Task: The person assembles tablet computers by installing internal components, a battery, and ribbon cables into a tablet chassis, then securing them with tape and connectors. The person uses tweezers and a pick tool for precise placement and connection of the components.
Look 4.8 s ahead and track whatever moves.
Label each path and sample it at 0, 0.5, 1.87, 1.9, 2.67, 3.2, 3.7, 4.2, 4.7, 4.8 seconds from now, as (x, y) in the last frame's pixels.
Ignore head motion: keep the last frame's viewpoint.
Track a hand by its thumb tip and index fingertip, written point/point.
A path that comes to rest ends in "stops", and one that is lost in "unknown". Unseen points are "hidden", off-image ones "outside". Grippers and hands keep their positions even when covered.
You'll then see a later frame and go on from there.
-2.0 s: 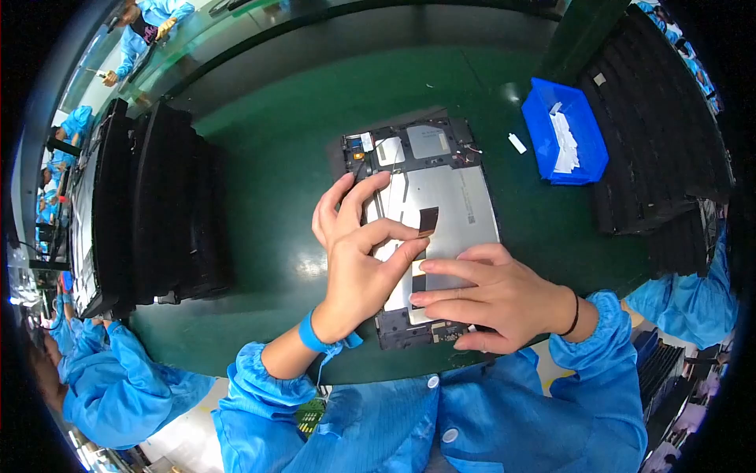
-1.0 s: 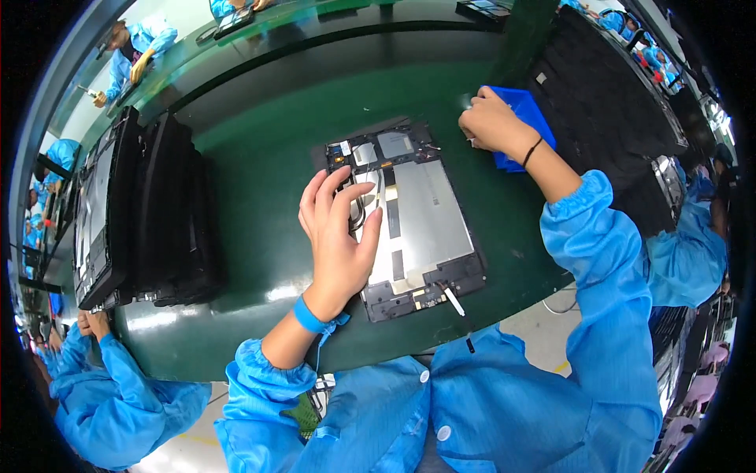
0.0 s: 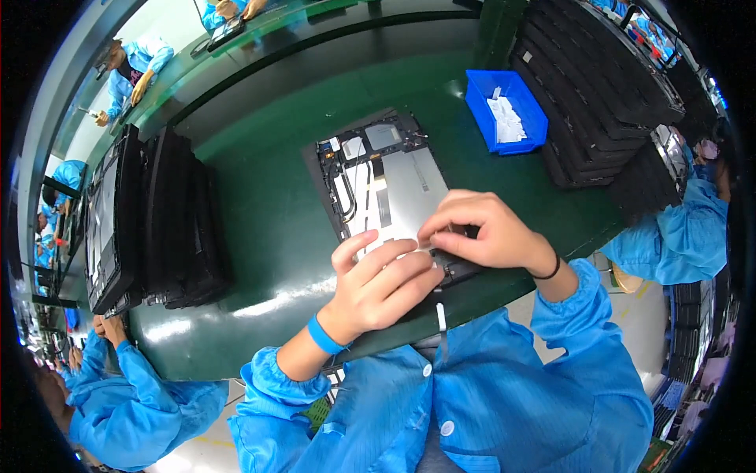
narrow black ribbon cable: (441, 312) (435, 269) (417, 222) (418, 222) (417, 223) (418, 225) (411, 209) (414, 201) (416, 200) (421, 195)
left hand: (423, 279)/(436, 274) (418, 283)/(434, 280) (408, 217)/(404, 216) (409, 217)/(405, 216) (408, 221)/(404, 217) (408, 220)/(404, 220) (419, 232)/(384, 162) (361, 210)/(302, 186) (353, 224)/(329, 206) (359, 225)/(331, 204)
right hand: (439, 242)/(428, 236) (443, 274)/(437, 263) (441, 264)/(437, 255) (442, 264)/(438, 255) (440, 261)/(438, 257) (443, 262)/(440, 259) (442, 260)/(441, 254) (457, 236)/(458, 195) (438, 225)/(428, 153) (439, 210)/(440, 147)

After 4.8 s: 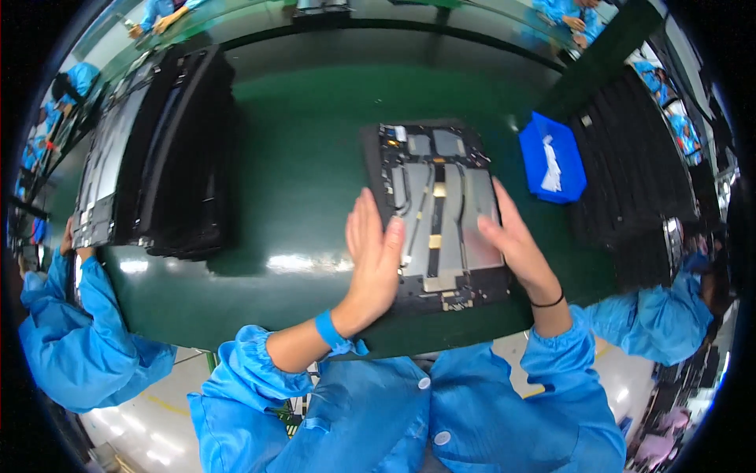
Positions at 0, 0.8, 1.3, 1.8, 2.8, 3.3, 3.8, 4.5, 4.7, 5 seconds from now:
open tablet chassis: (442, 215) (269, 63) (114, 145) (111, 131) stops
open tablet chassis: hidden (406, 242) (406, 242) (435, 214) (426, 217) (426, 217) (426, 217) (425, 234) (420, 231) (420, 231)
narrow black ribbon cable: (462, 213) (242, 149) (124, 131) hidden hidden hidden hidden hidden hidden hidden
narrow black ribbon cable: hidden (450, 212) (450, 212) (450, 212) (450, 212) (450, 212) (450, 212) (438, 229) (436, 229) (430, 226)
left hand: (399, 224)/(367, 192) (303, 166)/(318, 150) (371, 174)/(351, 149) (395, 194)/(393, 187) (416, 247)/(415, 245) (420, 218)/(410, 211) (421, 220)/(415, 214) (385, 221)/(365, 188) (402, 234)/(408, 221) (437, 247)/(424, 240)
right hand: (475, 232)/(491, 174) (380, 42)/(364, 16) (151, 110)/(196, 61) (492, 191)/(484, 182) (535, 169)/(536, 172) (449, 295)/(438, 276) (438, 306)/(426, 283) (464, 216)/(475, 179) (450, 259)/(453, 249) (441, 279)/(448, 273)

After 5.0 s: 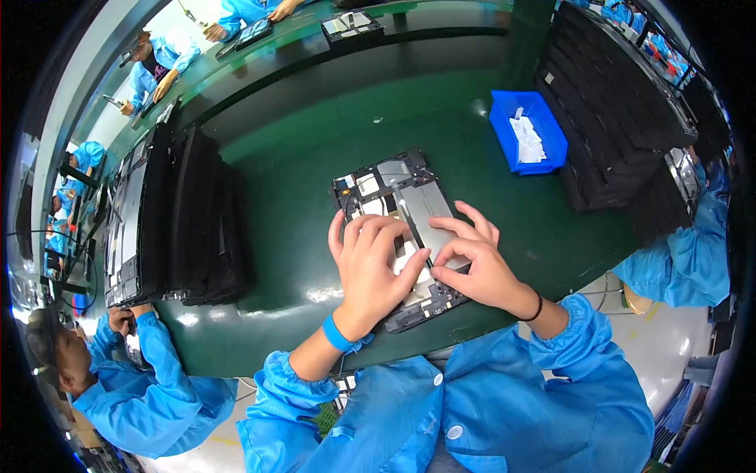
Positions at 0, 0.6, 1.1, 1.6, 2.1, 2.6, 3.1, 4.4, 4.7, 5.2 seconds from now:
narrow black ribbon cable: (413, 231) (446, 319) (431, 235) (428, 238) stops
left hand: (422, 249)/(407, 245) (429, 301)/(440, 299) (425, 245)/(420, 244) (427, 246)/(416, 246) (426, 247)/(414, 247) (424, 246)/(415, 247) (421, 247)/(412, 247) (421, 248)/(416, 247) (427, 264)/(417, 240) (429, 270)/(408, 213)
right hand: (438, 276)/(443, 270) (442, 270)/(442, 264) (545, 139)/(543, 132) (451, 291)/(448, 285) stops

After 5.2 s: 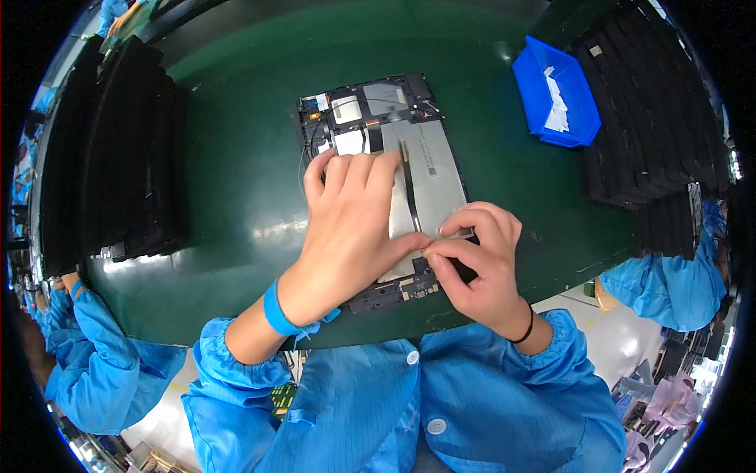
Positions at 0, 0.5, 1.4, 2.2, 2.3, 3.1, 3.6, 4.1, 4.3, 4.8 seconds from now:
blue plastic bin: (555, 95) (555, 95) (555, 95) (555, 95) (555, 95) (555, 95) (555, 95) (555, 95) (555, 95) (452, 86)
left hand: (414, 234)/(400, 157) (351, 173)/(273, 129) (336, 114)/(361, 101) (339, 137)/(352, 122) (350, 148)/(357, 131) (343, 171)/(348, 157) (345, 180)/(350, 168) (353, 186)/(360, 172) (357, 186)/(364, 175) (348, 189)/(356, 180)
right hand: (437, 260)/(439, 255) (465, 193)/(485, 145) unknown

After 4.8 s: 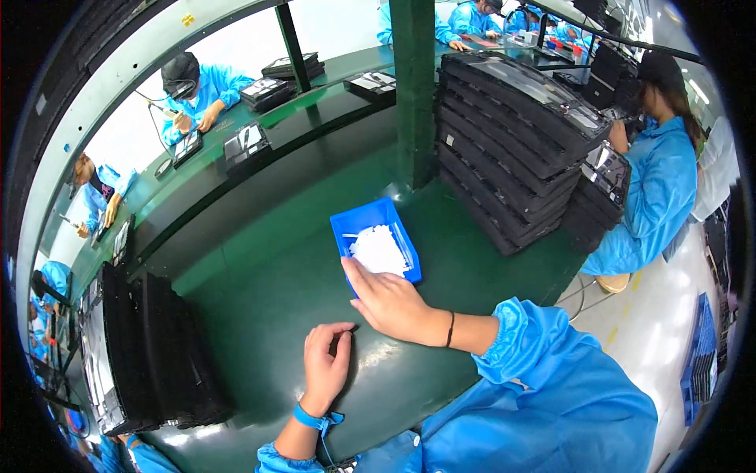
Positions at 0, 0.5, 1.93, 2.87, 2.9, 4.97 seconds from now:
blue plastic bin: (376, 246) (376, 245) (414, 216) (407, 223) stops
left hand: (348, 336)/(351, 328) (351, 337)/(354, 331) (337, 341)/(340, 335) (346, 361)/(351, 345) (346, 361)/(351, 346) (340, 359)/(349, 347)
right hand: (358, 304)/(351, 256) (388, 291)/(387, 285) (416, 260)/(408, 250) (347, 349)/(313, 340) stops

